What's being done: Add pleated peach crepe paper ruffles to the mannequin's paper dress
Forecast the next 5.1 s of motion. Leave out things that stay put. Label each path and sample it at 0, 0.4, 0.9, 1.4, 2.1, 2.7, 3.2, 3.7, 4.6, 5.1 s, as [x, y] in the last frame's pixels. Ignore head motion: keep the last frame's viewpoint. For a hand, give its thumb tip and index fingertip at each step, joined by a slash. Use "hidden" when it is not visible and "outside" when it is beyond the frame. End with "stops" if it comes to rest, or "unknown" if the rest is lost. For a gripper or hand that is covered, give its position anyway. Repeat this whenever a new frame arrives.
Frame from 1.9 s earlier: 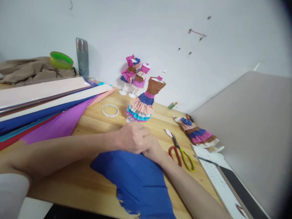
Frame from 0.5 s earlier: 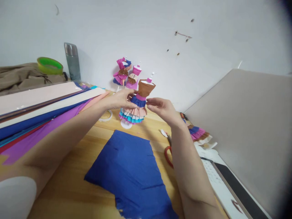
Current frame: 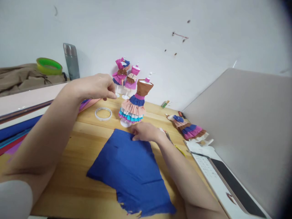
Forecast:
dark blue crepe paper piece: [130, 170] [119, 153] [128, 142] [128, 149] [144, 137] [141, 130] [151, 156] hidden [80, 161] [92, 143]
stack of multicolored crepe paper strips: [23, 125] [23, 125] [23, 125] [23, 125] [23, 125] [23, 125] [23, 125] [23, 125] [27, 106] [29, 115]
purple crepe paper sheet: [15, 149] [15, 149] [15, 149] [15, 149] [15, 149] [15, 149] [15, 149] [15, 149] [25, 140] [42, 141]
right hand: [135, 139]/[136, 137] [140, 128]/[145, 129] [145, 113]/[143, 106] [144, 129]/[143, 125] [149, 108]/[152, 111] [147, 107]/[146, 108] [142, 140]/[142, 143] [157, 133]/[151, 126] [96, 152]/[103, 123] [99, 149]/[90, 125]

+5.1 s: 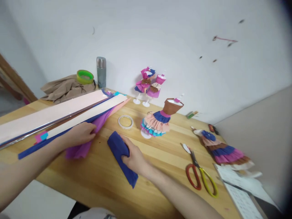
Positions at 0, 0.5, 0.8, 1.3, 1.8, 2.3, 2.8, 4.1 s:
dark blue crepe paper piece: [121, 155] [104, 133] [112, 131] [111, 125] [113, 125] [115, 124] [116, 124] [116, 129]
stack of multicolored crepe paper strips: [78, 124] [84, 121] [84, 123] [82, 120] [84, 109] [85, 120] [84, 120] [86, 123]
purple crepe paper sheet: [84, 145] [90, 140] [94, 146] [96, 143] stops
left hand: [94, 132]/[91, 136] [102, 129]/[95, 131] [102, 133]/[98, 139] [82, 129]/[83, 122] [73, 115]/[73, 114] [84, 128]/[92, 126] [88, 128]/[87, 125] [95, 127]/[94, 130]
right hand: [124, 158]/[117, 135] [101, 131]/[109, 114] [101, 140]/[111, 120] [98, 148]/[98, 134] unknown

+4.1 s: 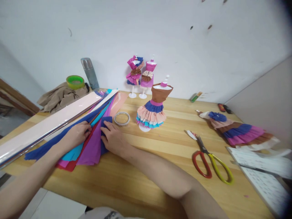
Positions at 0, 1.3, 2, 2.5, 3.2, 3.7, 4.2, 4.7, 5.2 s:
dark blue crepe paper piece: [106, 129] [111, 133] [121, 127] stops
stack of multicolored crepe paper strips: [82, 128] [89, 121] [82, 121] [80, 119] [87, 123] [90, 121] [91, 124] [92, 123] [93, 126]
left hand: [89, 130]/[91, 133] [95, 128]/[91, 132] [84, 120]/[85, 122] [82, 116]/[85, 116] [92, 125]/[94, 126] [92, 125]/[96, 125] [100, 124]/[102, 115] [103, 125]/[102, 121] [101, 125]/[101, 121]
right hand: [101, 136]/[100, 128] [114, 125]/[109, 120] [95, 145]/[85, 139] [80, 147]/[81, 147] [87, 149]/[91, 145] [92, 143]/[92, 140] [93, 143]/[91, 140] [94, 147]/[95, 146] [102, 151]/[104, 151]

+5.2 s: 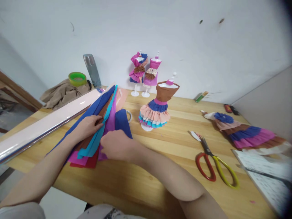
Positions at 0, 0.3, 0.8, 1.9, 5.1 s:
dark blue crepe paper piece: [123, 123] [120, 133] [119, 133] [121, 130] [121, 130]
red crepe paper strip: [92, 161] [92, 161] [92, 161] [78, 152] [69, 111]
stack of multicolored crepe paper strips: [95, 123] [94, 125] [93, 126] [90, 123] [73, 143]
left hand: [103, 123]/[103, 119] [112, 134]/[117, 125] [99, 128]/[105, 126] [99, 124]/[101, 122] [99, 108]/[104, 118]
right hand: [104, 149]/[106, 149] [118, 122]/[122, 116] [125, 124]/[123, 126] [93, 140]/[92, 141] [97, 135]/[97, 135]

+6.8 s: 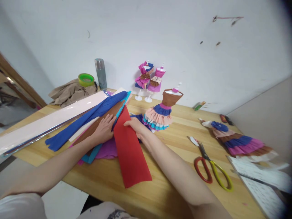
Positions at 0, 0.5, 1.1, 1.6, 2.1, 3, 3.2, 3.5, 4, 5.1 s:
red crepe paper strip: [129, 146] [145, 154] [147, 154] [158, 129] [159, 128] [151, 146] [137, 161] [139, 168] [134, 143] [132, 140]
stack of multicolored crepe paper strips: [95, 123] [95, 123] [104, 121] stops
left hand: [116, 129]/[116, 117] [117, 128]/[115, 117] [132, 138]/[141, 128] [150, 116]/[143, 118] [151, 115]/[145, 116] [130, 146]/[130, 152] [122, 175]/[121, 173] [135, 152]/[142, 145] [139, 130]/[134, 133] [125, 126]/[123, 130]
right hand: [123, 120]/[121, 122] [141, 144]/[136, 142] [174, 162]/[177, 165] [181, 127]/[184, 131] [182, 123]/[179, 126] [179, 159]/[177, 167] [169, 186]/[173, 185] [173, 158]/[167, 154] [191, 144]/[187, 146] [194, 161]/[184, 139]

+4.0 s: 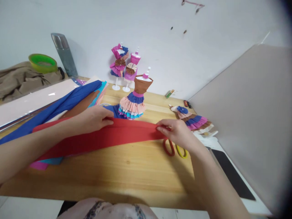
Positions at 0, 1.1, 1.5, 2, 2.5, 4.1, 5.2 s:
red crepe paper strip: [107, 135] [105, 133] [107, 131] [109, 132] [102, 130] [99, 122] [99, 121]
red and yellow handled scissors: [175, 146] [175, 146] [175, 146] [175, 146] [175, 146] [151, 153] [145, 172]
left hand: [111, 121]/[106, 126] [97, 119]/[96, 124] [93, 118]/[97, 114] unknown
right hand: [158, 128]/[156, 130] [161, 142]/[154, 125] [155, 135]/[152, 132] [157, 154]/[148, 142] [123, 152]/[115, 141] [156, 156]/[154, 149] [165, 183]/[140, 178]

